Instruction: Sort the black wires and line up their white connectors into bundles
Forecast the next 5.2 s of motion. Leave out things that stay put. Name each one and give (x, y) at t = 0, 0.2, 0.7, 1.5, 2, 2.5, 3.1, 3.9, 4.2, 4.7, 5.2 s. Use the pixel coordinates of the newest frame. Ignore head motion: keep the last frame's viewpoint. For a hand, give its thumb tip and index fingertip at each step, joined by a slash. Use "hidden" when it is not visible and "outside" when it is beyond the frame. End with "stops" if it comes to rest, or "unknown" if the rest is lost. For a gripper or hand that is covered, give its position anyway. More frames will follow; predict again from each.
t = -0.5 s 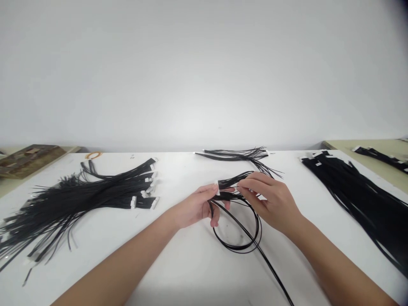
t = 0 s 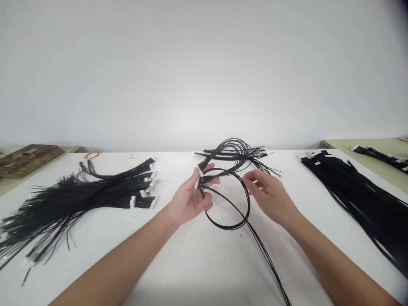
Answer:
black wire harness with white connectors: (226, 173) (228, 176) (231, 182) (232, 185) (233, 188) (234, 189) (234, 189) (233, 189) (232, 190) (233, 191) (233, 194)
left hand: (199, 168)/(213, 166) (201, 170)/(216, 170) (204, 175)/(221, 175) (209, 174)/(224, 177) (210, 176)/(227, 180) (211, 178)/(229, 181) (212, 178)/(229, 182) (210, 177)/(228, 183) (208, 177)/(228, 183) (209, 176)/(227, 181) (216, 182)/(233, 188)
right hand: (245, 179)/(245, 185) (227, 195)/(227, 203) (228, 194)/(232, 201) (293, 152)/(282, 153) (255, 178)/(252, 180) (252, 180)/(251, 186) (251, 180)/(250, 185) (252, 182)/(247, 183) (252, 183)/(246, 183) (252, 184)/(245, 186) (243, 190)/(236, 187)

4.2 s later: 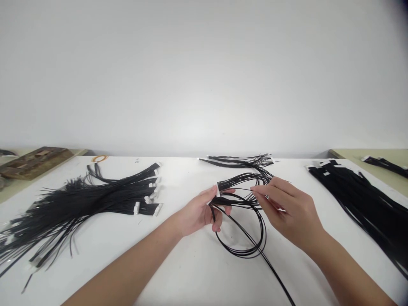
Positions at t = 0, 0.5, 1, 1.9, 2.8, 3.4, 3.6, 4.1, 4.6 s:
left hand: (215, 185)/(234, 192) (216, 185)/(233, 190) (223, 191)/(239, 198) (223, 191)/(238, 202) (221, 195)/(232, 208) (220, 190)/(230, 199) (222, 190)/(233, 201) (224, 192)/(233, 206) (221, 189)/(231, 196)
right hand: (260, 194)/(255, 195) (260, 195)/(253, 197) (251, 201)/(244, 198) (250, 200)/(241, 200) (249, 202)/(240, 202) (248, 201)/(241, 201) (245, 201)/(240, 200) (244, 201)/(238, 200) (253, 193)/(250, 187)

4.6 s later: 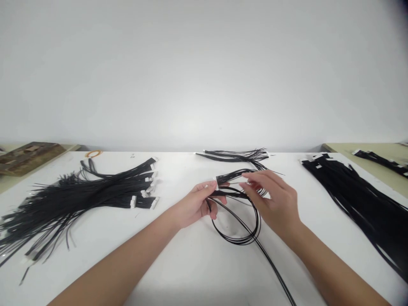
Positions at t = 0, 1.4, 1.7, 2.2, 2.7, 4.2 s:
black wire harness with white connectors: (235, 192) (232, 180) (232, 181) (235, 182) (234, 184) (236, 192)
left hand: (216, 181)/(226, 189) (206, 172)/(218, 174) (207, 174)/(219, 174) (209, 173)/(222, 176) (209, 174)/(222, 177) (212, 179)/(223, 186)
right hand: (246, 184)/(244, 178) (232, 200)/(230, 202) (234, 195)/(233, 198) (255, 174)/(253, 179) (276, 163)/(265, 155) (254, 185)/(255, 192)

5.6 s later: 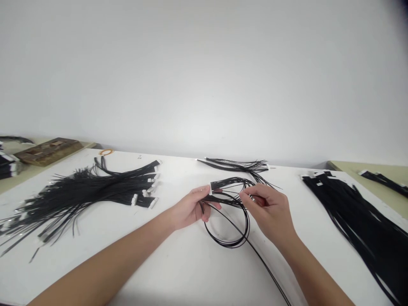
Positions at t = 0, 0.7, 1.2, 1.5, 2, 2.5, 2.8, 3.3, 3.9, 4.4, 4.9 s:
black wire harness with white connectors: (230, 199) (239, 200) (242, 199) (242, 190) (238, 188) (240, 187) (243, 187) (248, 196) (246, 200) stops
left hand: (210, 186)/(219, 195) (230, 184)/(236, 195) (232, 185)/(238, 197) (222, 179)/(232, 185) (220, 178)/(230, 187) (221, 179)/(231, 187) (223, 179)/(233, 187) (229, 184)/(237, 191) (235, 187)/(241, 198) stops
right hand: (244, 194)/(244, 200) (247, 192)/(243, 194) (252, 195)/(246, 192) (266, 192)/(264, 190) (239, 203)/(238, 208) (253, 202)/(254, 206) (302, 168)/(295, 167) (296, 172)/(289, 167) (258, 196)/(254, 196) (257, 197)/(253, 197) (256, 198)/(251, 198)

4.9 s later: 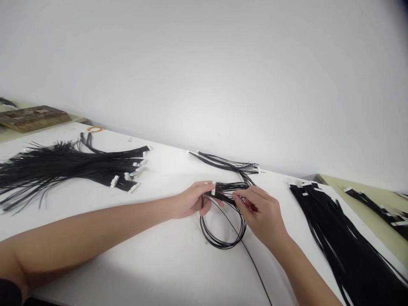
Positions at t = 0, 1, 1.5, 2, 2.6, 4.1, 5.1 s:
black wire harness with white connectors: (226, 199) (225, 198) (228, 190) (228, 182) (231, 191) (233, 194) (233, 194)
left hand: (218, 183)/(220, 197) (218, 185)/(218, 194) (213, 177)/(220, 185) (208, 171)/(217, 178) (214, 178)/(216, 187) (215, 179)/(222, 189) (215, 179)/(221, 190)
right hand: (239, 197)/(233, 197) (238, 199)/(232, 198) (248, 192)/(247, 182) (231, 205)/(230, 209) (283, 175)/(273, 176) (247, 190)/(254, 202) (247, 191)/(254, 202)

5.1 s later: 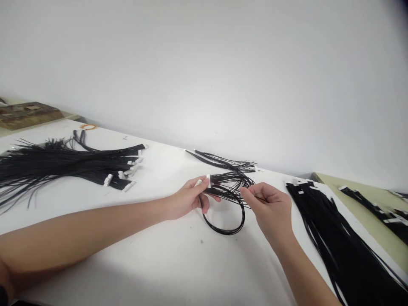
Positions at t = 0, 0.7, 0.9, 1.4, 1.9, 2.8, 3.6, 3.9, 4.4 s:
black wire harness with white connectors: (228, 192) (228, 192) (228, 192) (227, 193) (227, 194) (223, 206) (231, 212) (233, 213) (235, 214)
left hand: (210, 178)/(216, 188) (210, 177)/(218, 188) (210, 177)/(218, 188) (211, 177)/(218, 189) (211, 178)/(217, 190) (214, 184)/(216, 200) (216, 199)/(215, 184) (209, 203)/(216, 186) (218, 223)/(225, 205)
right hand: (243, 189)/(249, 200) (241, 190)/(248, 201) (241, 190)/(248, 201) (242, 190)/(249, 201) (243, 186)/(246, 196) (231, 199)/(228, 200) (243, 187)/(241, 187) (264, 174)/(254, 186) (286, 173)/(266, 175)

